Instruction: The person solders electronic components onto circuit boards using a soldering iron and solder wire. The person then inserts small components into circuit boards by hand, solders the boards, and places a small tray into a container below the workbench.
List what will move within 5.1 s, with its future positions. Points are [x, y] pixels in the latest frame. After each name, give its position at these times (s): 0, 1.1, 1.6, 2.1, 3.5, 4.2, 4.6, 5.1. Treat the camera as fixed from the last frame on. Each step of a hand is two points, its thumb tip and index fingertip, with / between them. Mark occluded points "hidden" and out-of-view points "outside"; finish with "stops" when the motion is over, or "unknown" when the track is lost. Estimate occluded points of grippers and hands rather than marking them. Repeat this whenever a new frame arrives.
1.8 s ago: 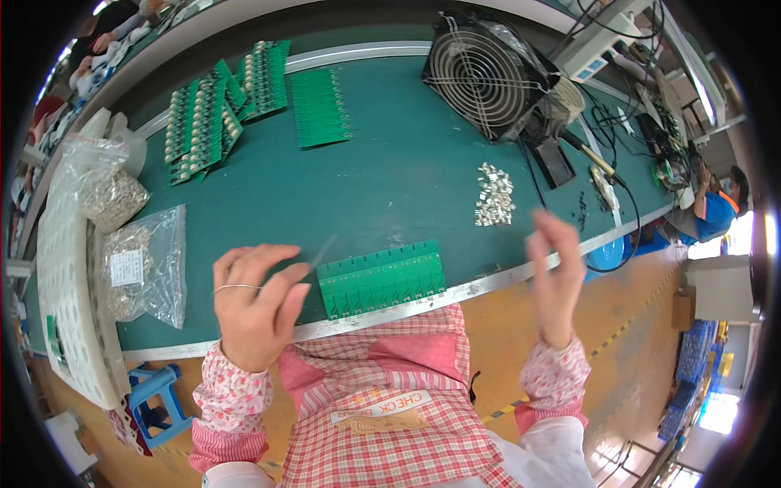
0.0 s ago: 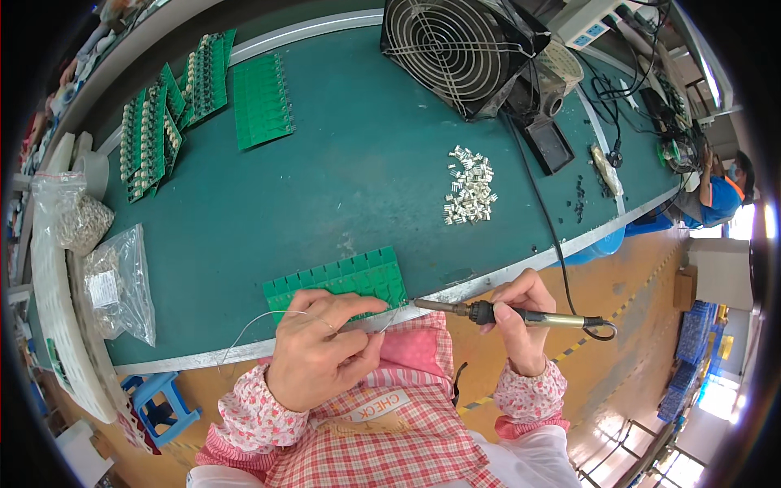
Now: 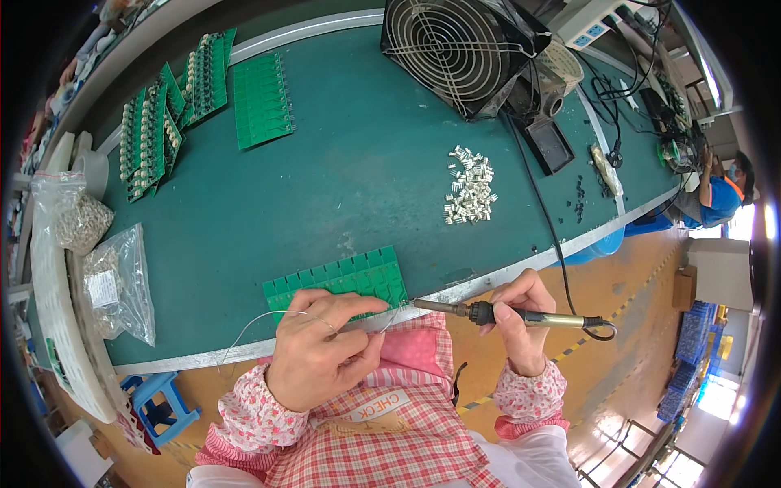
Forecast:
soldering iron: [506, 315] [502, 308] [516, 313] [487, 323] [467, 328] [467, 336] [454, 337] [447, 336]
left hand: [374, 338]/[348, 354] [379, 339]/[356, 353] [364, 343]/[341, 358] [365, 341]/[339, 357] [355, 342]/[332, 356] [355, 342]/[332, 355] [345, 345]/[326, 355] [346, 339]/[327, 350]
right hand: [498, 304]/[505, 299] [501, 287]/[506, 298] [515, 298]/[522, 295] [486, 309]/[497, 300] [472, 313]/[486, 304] [473, 320]/[489, 311] [466, 319]/[483, 309] [462, 318]/[477, 310]

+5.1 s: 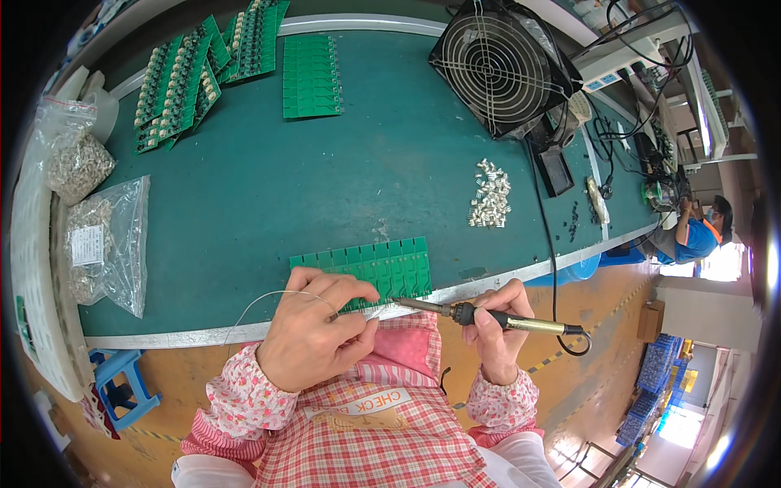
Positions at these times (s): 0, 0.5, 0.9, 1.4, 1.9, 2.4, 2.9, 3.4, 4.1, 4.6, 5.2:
soldering iron: [488, 317] [488, 319] [488, 320] [478, 319] [478, 323] [488, 321] [468, 322] [469, 323] [461, 322] stops
solder wire: [281, 290] [280, 293] [270, 295] [269, 293] [271, 292] [263, 291] [263, 291] [264, 290] [250, 296] [254, 292] [245, 297]
left hand: [365, 325]/[347, 335] [366, 326]/[348, 334] [355, 331]/[337, 340] [357, 329]/[338, 340] [356, 326]/[341, 336] [346, 331]/[331, 339] [348, 329]/[332, 337] [349, 328]/[335, 336] [334, 330]/[316, 342] [337, 326]/[322, 335] [324, 329]/[309, 338]
right hand: [477, 312]/[488, 306] [476, 315]/[488, 309] [477, 314]/[491, 307] [466, 314]/[478, 307] [464, 317]/[478, 309] [475, 317]/[487, 308] [454, 318]/[467, 309] [454, 319]/[467, 310] [446, 315]/[459, 309] stops

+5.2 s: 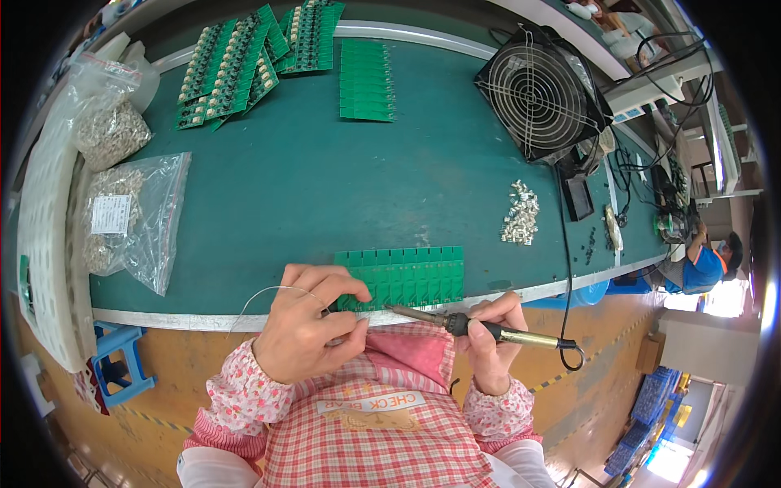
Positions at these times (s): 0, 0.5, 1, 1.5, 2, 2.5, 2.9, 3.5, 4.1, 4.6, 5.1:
soldering iron: [482, 329] [473, 329] [471, 335] [465, 337] [454, 340] [462, 340] [446, 342] [443, 340] [458, 347] [573, 314] [636, 269]
solder wire: [281, 287] [281, 286] [280, 286] [268, 290] [269, 292] [258, 289] [258, 293] [260, 294] [258, 296] [277, 279] [316, 250]
green circuit board panel: [399, 277] [397, 277] [398, 277] [396, 278] [396, 278] [394, 278] [393, 279] [397, 277] [399, 280] [415, 274] [430, 274]
left hand: [357, 326]/[342, 333] [359, 324]/[346, 329] [358, 323]/[345, 328] [345, 328]/[334, 333] [348, 329]/[339, 332] [334, 324]/[320, 331] [335, 325]/[322, 330] [335, 322]/[316, 329] [333, 324]/[316, 333] [344, 311]/[329, 310] [362, 302]/[375, 268]
right hand: [469, 322]/[482, 315] [459, 322]/[473, 316] [456, 329]/[470, 322] [452, 330]/[466, 320] [443, 333]/[459, 324] [449, 335]/[465, 327] [437, 334]/[450, 324] [428, 335]/[444, 327] [438, 343]/[455, 332] [564, 306]/[563, 307] [617, 250]/[615, 252]

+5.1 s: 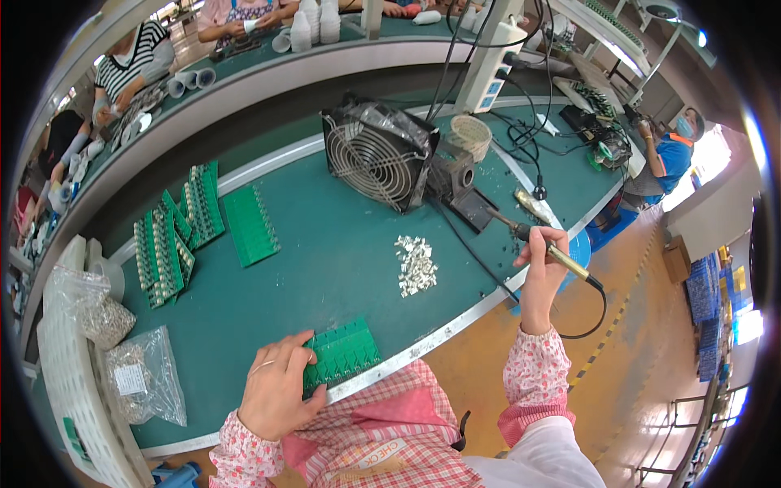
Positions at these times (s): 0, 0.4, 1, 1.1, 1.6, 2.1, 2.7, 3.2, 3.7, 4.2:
soldering iron: [543, 245] [512, 195] [496, 183] stops
solder wire: [264, 365] [224, 289] [248, 382] [247, 381] [255, 367] [268, 347] [208, 358] [232, 318] [228, 331] [225, 344]
green circuit board panel: [339, 354] [296, 273] [254, 205] stops
green circuit board panel: hidden hidden hidden hidden [172, 230] [294, 355] [285, 352] [299, 343] [290, 298] [281, 318]
small metal connector: hidden hidden hidden hidden hidden hidden hidden hidden [329, 297] [302, 278]
left hand: [317, 389]/[307, 363] [288, 309]/[269, 279] [226, 199]/[193, 191] [223, 206]/[186, 198] [201, 239]/[177, 216] [304, 381]/[309, 357] [257, 358]/[236, 355] [282, 346]/[249, 321] [267, 284]/[267, 271] [291, 299]/[281, 283]
right hand: [533, 231]/[534, 233] [495, 182]/[496, 182] [469, 257]/[461, 254] [453, 265]/[446, 262] [401, 292]/[396, 286] [349, 366]/[345, 348] [393, 314]/[400, 312] [408, 277]/[409, 271] [335, 295]/[335, 291] [306, 275]/[307, 276]

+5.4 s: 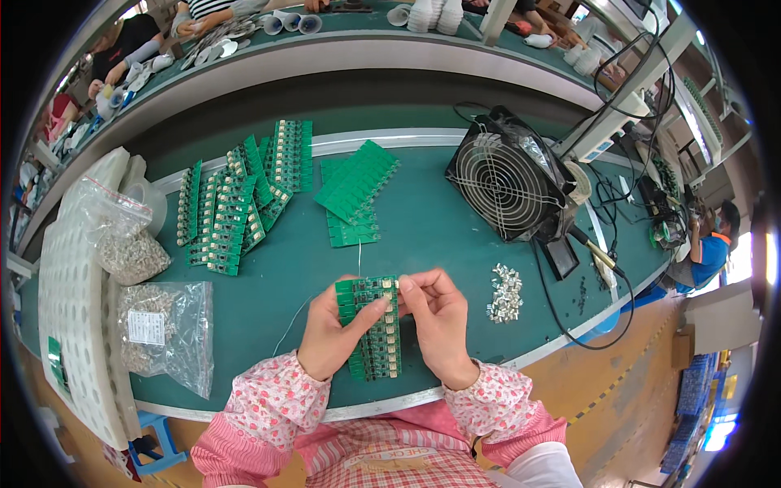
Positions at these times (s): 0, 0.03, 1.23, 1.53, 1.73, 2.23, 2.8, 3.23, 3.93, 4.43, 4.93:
solder wire: [297, 315] [296, 316] [355, 256] [365, 262] [370, 262] [370, 264] [371, 261] [356, 243] [293, 317] [289, 312] [264, 322]
green circuit board panel: [370, 327] [369, 328] [370, 312] [369, 320] [370, 322] [372, 317] [374, 315] [371, 310] [372, 310] [363, 309] [368, 316]
left hand: [384, 305]/[378, 294] [384, 305]/[378, 294] [367, 320]/[377, 293] [370, 328]/[381, 303] [373, 328]/[383, 302] [379, 320]/[390, 297] [380, 319]/[389, 294] [379, 314]/[381, 284] [378, 306]/[371, 285] [372, 302]/[365, 283] [314, 265]/[330, 296]
right hand: [405, 283]/[404, 283] [405, 283]/[404, 284] [496, 292]/[504, 272] [496, 290]/[501, 273] [496, 286]/[500, 276] [495, 281]/[501, 277] [496, 281]/[500, 279] [488, 284]/[493, 280] [443, 298]/[440, 291] [393, 324]/[384, 313] [395, 327]/[385, 316]

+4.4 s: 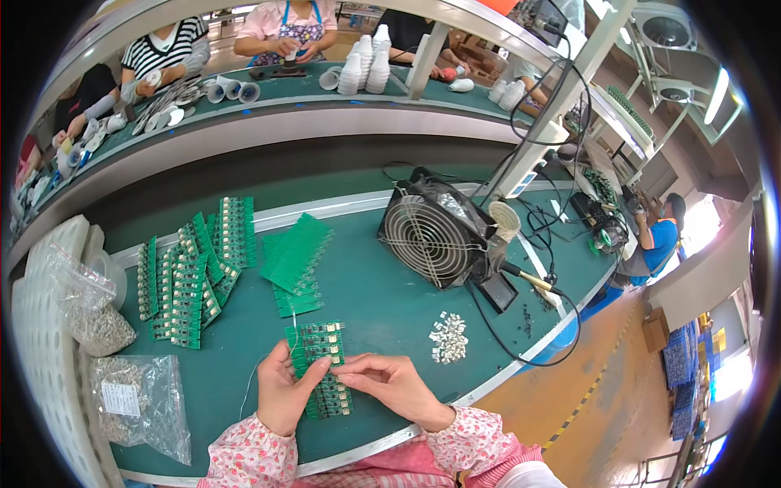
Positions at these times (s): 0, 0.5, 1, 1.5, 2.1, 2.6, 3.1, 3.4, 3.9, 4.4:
solder wire: [251, 378] [231, 389] [255, 380] [258, 385] [259, 381] [262, 387] [269, 391] [268, 391] stops
green circuit board panel: [318, 368] [324, 374] [318, 370] [323, 380] [325, 381] [326, 389] [329, 379] stops
small metal connector: hidden hidden [355, 352] [345, 346] [346, 347] [342, 356] [347, 342] [348, 342] [342, 338] hidden
left hand: [325, 362]/[317, 345] [268, 334]/[287, 360] [319, 350]/[320, 335] [330, 361]/[327, 345] [330, 358]/[326, 346] [346, 378]/[327, 354] [347, 373]/[332, 349] stops
right hand: [348, 379]/[338, 370] [350, 382]/[340, 373] [363, 363]/[358, 355] [354, 347]/[351, 348] [355, 348]/[352, 349] [347, 357]/[349, 355] [438, 339]/[444, 328] [439, 337]/[441, 333] [386, 354]/[383, 342] [371, 348]/[370, 350]

